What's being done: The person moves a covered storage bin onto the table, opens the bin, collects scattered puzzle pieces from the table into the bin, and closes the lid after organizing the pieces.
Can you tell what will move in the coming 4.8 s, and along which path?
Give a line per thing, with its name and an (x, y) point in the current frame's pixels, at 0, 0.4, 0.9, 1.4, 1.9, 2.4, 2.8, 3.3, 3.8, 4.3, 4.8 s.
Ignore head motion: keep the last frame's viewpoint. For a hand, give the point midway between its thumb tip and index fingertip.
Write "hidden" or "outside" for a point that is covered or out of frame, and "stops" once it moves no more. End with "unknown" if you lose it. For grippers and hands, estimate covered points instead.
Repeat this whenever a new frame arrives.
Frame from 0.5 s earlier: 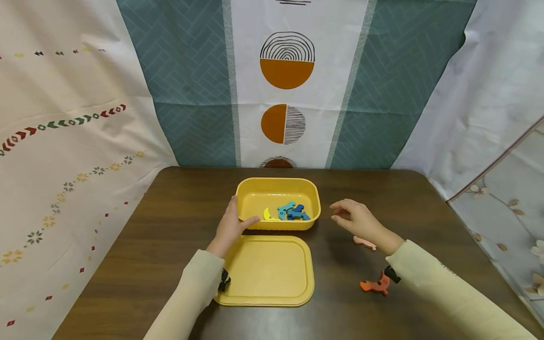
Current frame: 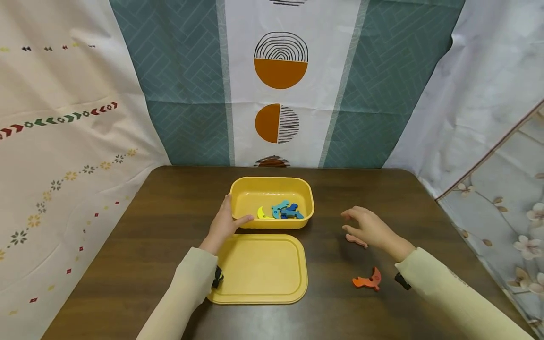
pink puzzle piece: (356, 241) (356, 241) (354, 240) (352, 239) (350, 238) (335, 217) (315, 201) (293, 192) (279, 189) (267, 192) (262, 195)
right hand: (340, 223) (357, 234) (357, 251) (358, 247) (357, 244) (344, 225) (321, 208) (298, 198) (283, 195) (270, 196) (266, 201)

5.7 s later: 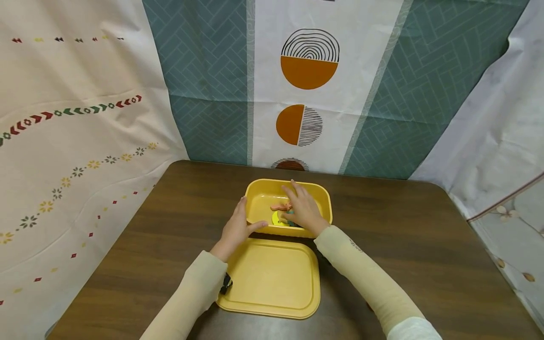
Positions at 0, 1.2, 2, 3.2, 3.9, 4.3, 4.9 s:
orange puzzle piece: (389, 308) (389, 308) (389, 308) (378, 302) (375, 298) (370, 293) (355, 272)
right hand: (278, 202) (305, 204) (341, 232) (372, 307) (371, 306) (369, 297) (354, 273)

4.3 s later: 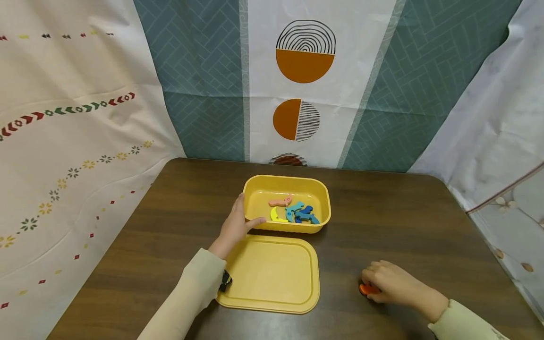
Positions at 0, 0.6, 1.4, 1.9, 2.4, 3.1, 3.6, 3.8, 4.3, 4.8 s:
orange puzzle piece: (368, 289) (353, 268) (321, 226) (303, 211) (288, 209) (278, 215) (283, 215) stops
right hand: (367, 292) (353, 269) (319, 229) (301, 213) (286, 212) (279, 214) (290, 213) (296, 221) (322, 236) (321, 260)

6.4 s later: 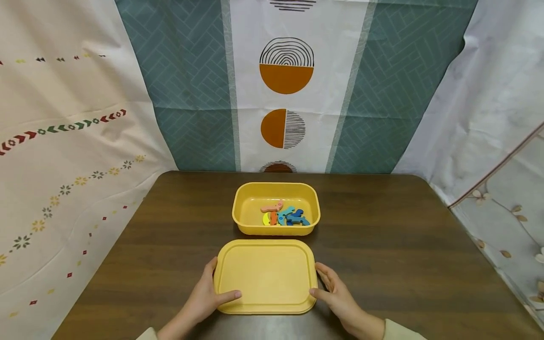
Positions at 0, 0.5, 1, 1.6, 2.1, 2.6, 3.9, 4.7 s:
yellow bin lid: (265, 276) (267, 277) (270, 279) (271, 286) (275, 282) (276, 263) (274, 231) (274, 214)
left hand: (224, 275) (225, 279) (229, 290) (229, 300) (229, 299) (231, 281) (237, 245) (239, 226)
right hand: (310, 276) (312, 279) (312, 288) (316, 297) (322, 297) (322, 280) (312, 245) (308, 228)

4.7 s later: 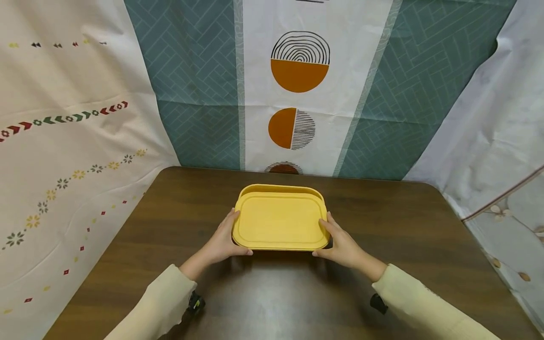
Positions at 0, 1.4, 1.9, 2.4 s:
yellow bin lid: (280, 220) (281, 208) stops
left hand: (243, 231) (245, 216) (250, 206) (254, 201)
right hand: (315, 236) (314, 223) (312, 216) (307, 210)

